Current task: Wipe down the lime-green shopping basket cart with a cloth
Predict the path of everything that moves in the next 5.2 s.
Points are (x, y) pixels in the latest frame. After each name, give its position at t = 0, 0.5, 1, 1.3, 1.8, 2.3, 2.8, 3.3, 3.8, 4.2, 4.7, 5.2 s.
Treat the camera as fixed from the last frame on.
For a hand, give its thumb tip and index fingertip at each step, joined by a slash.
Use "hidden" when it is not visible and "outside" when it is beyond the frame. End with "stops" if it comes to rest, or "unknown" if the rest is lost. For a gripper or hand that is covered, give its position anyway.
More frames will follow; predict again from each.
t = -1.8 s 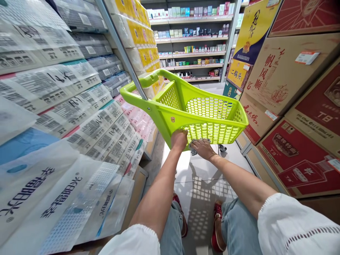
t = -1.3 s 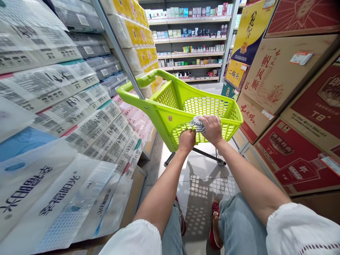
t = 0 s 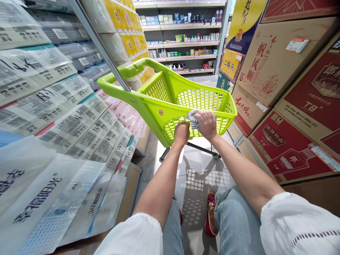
grey-and-white striped cloth: (194, 119) (196, 141) (202, 119) (205, 118) (204, 136) (202, 120) (202, 137) (206, 124) (211, 120) (210, 135) (213, 125) (210, 137)
left hand: (187, 126)/(189, 127) (188, 125)/(189, 126) (192, 127)/(193, 127) (198, 126)/(201, 126) (197, 124)/(197, 122) (193, 126)/(195, 126) (195, 124)/(195, 123) (194, 124)/(195, 124) (203, 126)/(207, 125) (205, 123)/(206, 122) stops
right hand: (197, 119)/(195, 114) (195, 138)/(191, 136) (203, 122)/(201, 115) (207, 121)/(204, 115) (205, 137)/(201, 136) (203, 121)/(200, 116) (201, 137)/(198, 135) (208, 123)/(204, 118) (213, 123)/(211, 117) (211, 135)/(207, 132) (214, 124)/(210, 119) (212, 135)/(208, 131)

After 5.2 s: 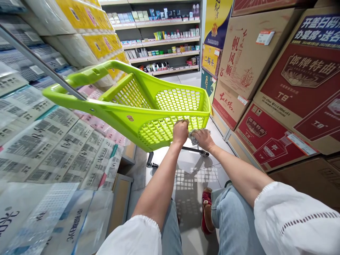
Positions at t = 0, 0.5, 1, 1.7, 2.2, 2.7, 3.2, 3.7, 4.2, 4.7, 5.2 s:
lime-green shopping cart: (152, 110) (151, 110) (148, 109) (149, 111) (151, 113) (158, 113) (155, 116) (157, 115) (152, 116) (151, 116) (155, 115)
grey-and-white striped cloth: (195, 137) (193, 119) (191, 106) (166, 112) (170, 110) (178, 112) (158, 115) (150, 112) (143, 110) (146, 116) (154, 112)
left hand: (186, 124)/(188, 124) (185, 125)/(187, 126) (168, 109)/(168, 111) (163, 114)/(163, 116) (169, 116)/(169, 119) (147, 111)/(147, 116) (146, 113)/(148, 117) (147, 116)/(149, 118) (122, 111)/(127, 115) (121, 111)/(125, 115) (152, 116)/(154, 118)
right hand: (196, 135)/(192, 132) (194, 121)/(192, 114) (189, 110)/(191, 100) (165, 114)/(166, 105) (172, 112)/(175, 105) (176, 115)/(178, 106) (159, 117)/(158, 106) (148, 114)/(149, 103) (143, 114)/(144, 104) (147, 118)/(145, 107) (155, 114)/(154, 105)

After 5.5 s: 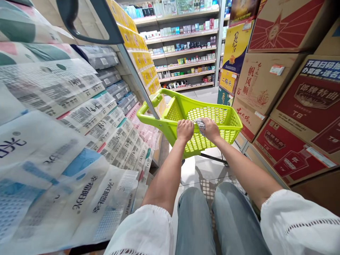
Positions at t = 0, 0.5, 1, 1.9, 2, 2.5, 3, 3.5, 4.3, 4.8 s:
lime-green shopping cart: (193, 124) (194, 124) (191, 123) (189, 124) (189, 124) (189, 123) stops
grey-and-white striped cloth: (201, 125) (196, 125) (211, 125) (207, 125) (208, 125) (223, 125) (231, 126) (229, 127) (223, 134) (213, 138)
left hand: (194, 123)/(192, 127) (193, 125)/(192, 127) (197, 124)/(197, 126) (205, 127)/(204, 127) (205, 126)/(204, 128) (212, 125)/(212, 128) (220, 125)/(219, 129) (219, 125)/(217, 130) (215, 131)/(214, 132) (211, 131)/(210, 134)
right hand: (202, 127)/(201, 120) (196, 125)/(195, 119) (211, 126)/(210, 120) (206, 127)/(206, 121) (209, 128)/(208, 121) (222, 128)/(223, 121) (231, 129)/(230, 122) (229, 130)/(228, 123) (223, 136)/(223, 129) (215, 140)/(211, 137)

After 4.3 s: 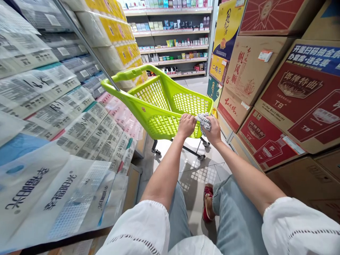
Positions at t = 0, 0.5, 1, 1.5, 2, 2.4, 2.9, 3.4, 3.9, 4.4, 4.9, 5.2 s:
grey-and-white striped cloth: (204, 123) (195, 128) (194, 126) (194, 140) (201, 119) (199, 121) (193, 124) (186, 123) (190, 119) (186, 121) (186, 124) (183, 126)
left hand: (197, 119)/(197, 121) (193, 120)/(192, 123) (192, 119)/(191, 124) (193, 119)/(191, 125) (194, 119)/(192, 124) (194, 121)/(193, 126) (186, 121)/(185, 126) (181, 124)/(181, 129) (178, 124)/(177, 130) (178, 124)/(177, 130) (176, 126)/(176, 130) (172, 127)/(173, 131)
right hand: (204, 125)/(205, 118) (197, 130)/(193, 127) (196, 128)/(192, 125) (195, 138)/(191, 137) (200, 122)/(199, 115) (197, 121)/(199, 119) (194, 125)/(193, 118) (186, 128)/(184, 119) (188, 122)/(187, 115) (184, 123)/(184, 116) (185, 123)/(186, 118) (181, 126)/(183, 120)

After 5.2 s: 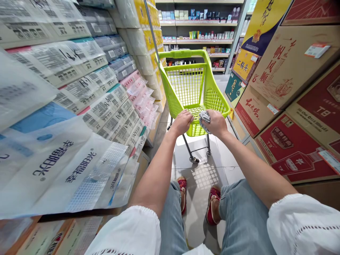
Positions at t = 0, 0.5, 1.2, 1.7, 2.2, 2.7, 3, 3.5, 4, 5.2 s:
lime-green shopping cart: (193, 95) (204, 94) (206, 93) (204, 94) (204, 94) (204, 94) (203, 93) stops
grey-and-white striped cloth: (205, 120) (206, 121) (208, 119) (208, 126) (202, 138) (200, 130) (200, 134) (204, 126) (206, 125) (205, 128)
left hand: (193, 119)/(193, 123) (198, 120)/(197, 124) (200, 120)/(202, 123) (199, 120)/(202, 121) (197, 119)/(200, 120) (195, 119)/(199, 119) (195, 118)/(196, 120) (199, 119)/(199, 121) stops
right hand: (203, 120)/(205, 114) (204, 123)/(203, 115) (209, 122)/(208, 114) (211, 128)/(206, 124) (200, 137)/(196, 136) (198, 131)/(195, 129) (199, 135)/(196, 133) (204, 129)/(200, 126) (208, 124)/(204, 120) (206, 128)/(201, 125)

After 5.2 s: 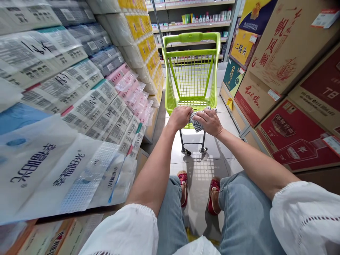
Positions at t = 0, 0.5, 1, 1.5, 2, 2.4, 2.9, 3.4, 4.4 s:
lime-green shopping cart: (191, 83) (190, 81) (186, 81) (182, 82) stops
grey-and-white striped cloth: (198, 120) (200, 124) (195, 124) (197, 108) (196, 126) (199, 117) (198, 125) (197, 122) (201, 107)
right hand: (199, 120)/(193, 118) (200, 124)/(196, 122) (197, 125)/(193, 123) (199, 112)/(194, 107) (195, 127)/(191, 125) (199, 119)/(194, 116) (196, 125)/(192, 124) (199, 124)/(195, 121) (200, 110)/(198, 102)

